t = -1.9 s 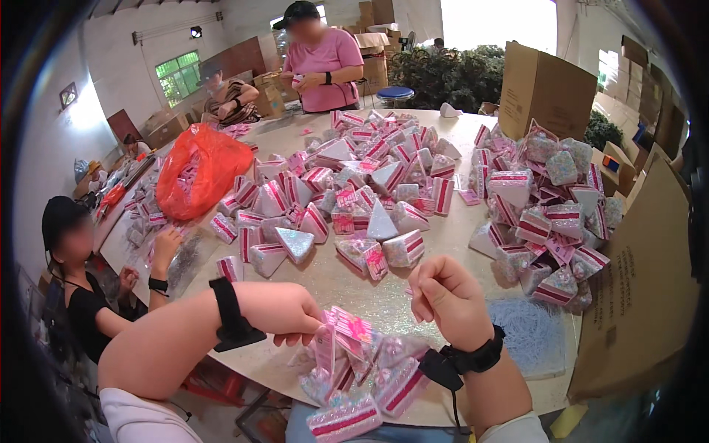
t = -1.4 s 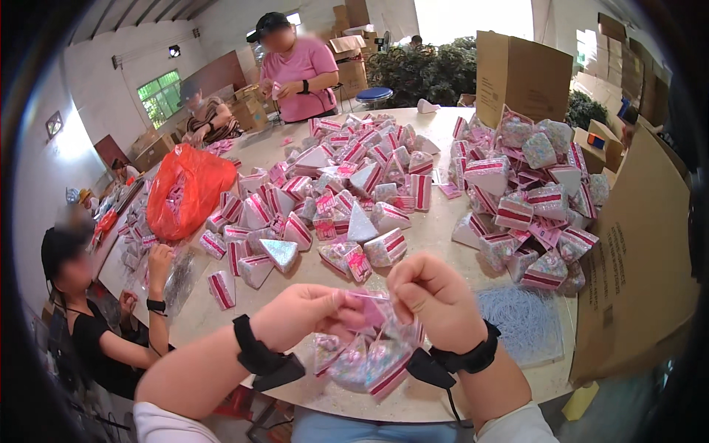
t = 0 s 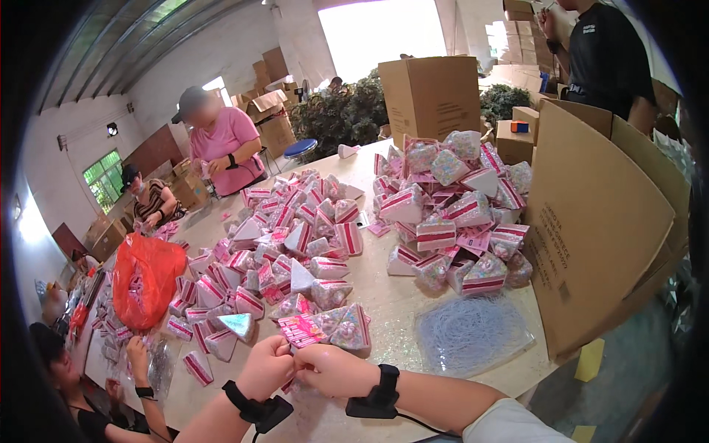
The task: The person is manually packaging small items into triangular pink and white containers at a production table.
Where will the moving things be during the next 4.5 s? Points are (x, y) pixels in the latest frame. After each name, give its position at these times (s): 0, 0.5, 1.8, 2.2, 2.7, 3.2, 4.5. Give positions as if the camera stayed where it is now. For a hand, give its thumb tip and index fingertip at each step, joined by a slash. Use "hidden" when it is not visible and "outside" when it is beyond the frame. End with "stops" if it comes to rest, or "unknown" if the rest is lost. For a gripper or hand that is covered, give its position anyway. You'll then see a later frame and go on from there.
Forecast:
bunch of glittery cake-slice ornaments with pink tags: (327, 336) (322, 360) (369, 389) (376, 377) (448, 156) (457, 166) (457, 166)
left hand: (296, 363)/(287, 358) (283, 353)/(269, 365) (234, 435)/(239, 441) (274, 440)/(269, 438) (274, 441)/(270, 437) outside/(295, 440) (271, 422)/(260, 409)
right hand: (300, 373)/(301, 371) (304, 358)/(309, 348) (291, 404)/(303, 402) (344, 294)/(343, 308) (395, 81)/(406, 85) outside (358, 308)/(363, 305)

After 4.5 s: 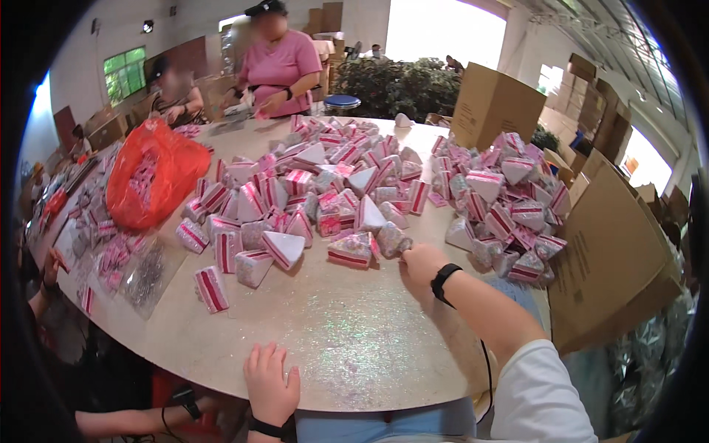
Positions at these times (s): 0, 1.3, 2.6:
glittery pink and white cake-slice ornament: (351, 250) (294, 382) (295, 400)
glittery pink and white cake-slice ornament: (392, 239) (372, 399) hidden
pink printed hang tag: hidden (364, 363) (368, 387)
left hand: (294, 372)/(283, 355) (361, 375)/(347, 340) (371, 414)/(328, 368)
right hand: (407, 265)/(409, 264) (356, 367)/(352, 351) (379, 380)/(368, 372)

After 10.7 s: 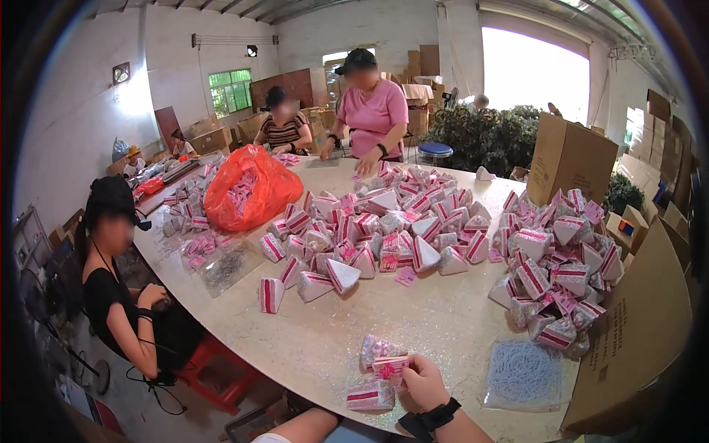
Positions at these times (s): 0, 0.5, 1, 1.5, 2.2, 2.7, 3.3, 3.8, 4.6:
pink printed hang tag: (391, 368) (389, 369) (389, 368) (410, 363) (401, 367) (399, 367) hidden hidden hidden
right hand: (403, 369)/(399, 367) (400, 369)/(396, 368) (401, 369)/(396, 369) (422, 365)/(416, 361) (412, 367)/(408, 366) (411, 369)/(406, 365) (471, 344)/(466, 341) (449, 333)/(450, 312) (469, 311)/(466, 307)

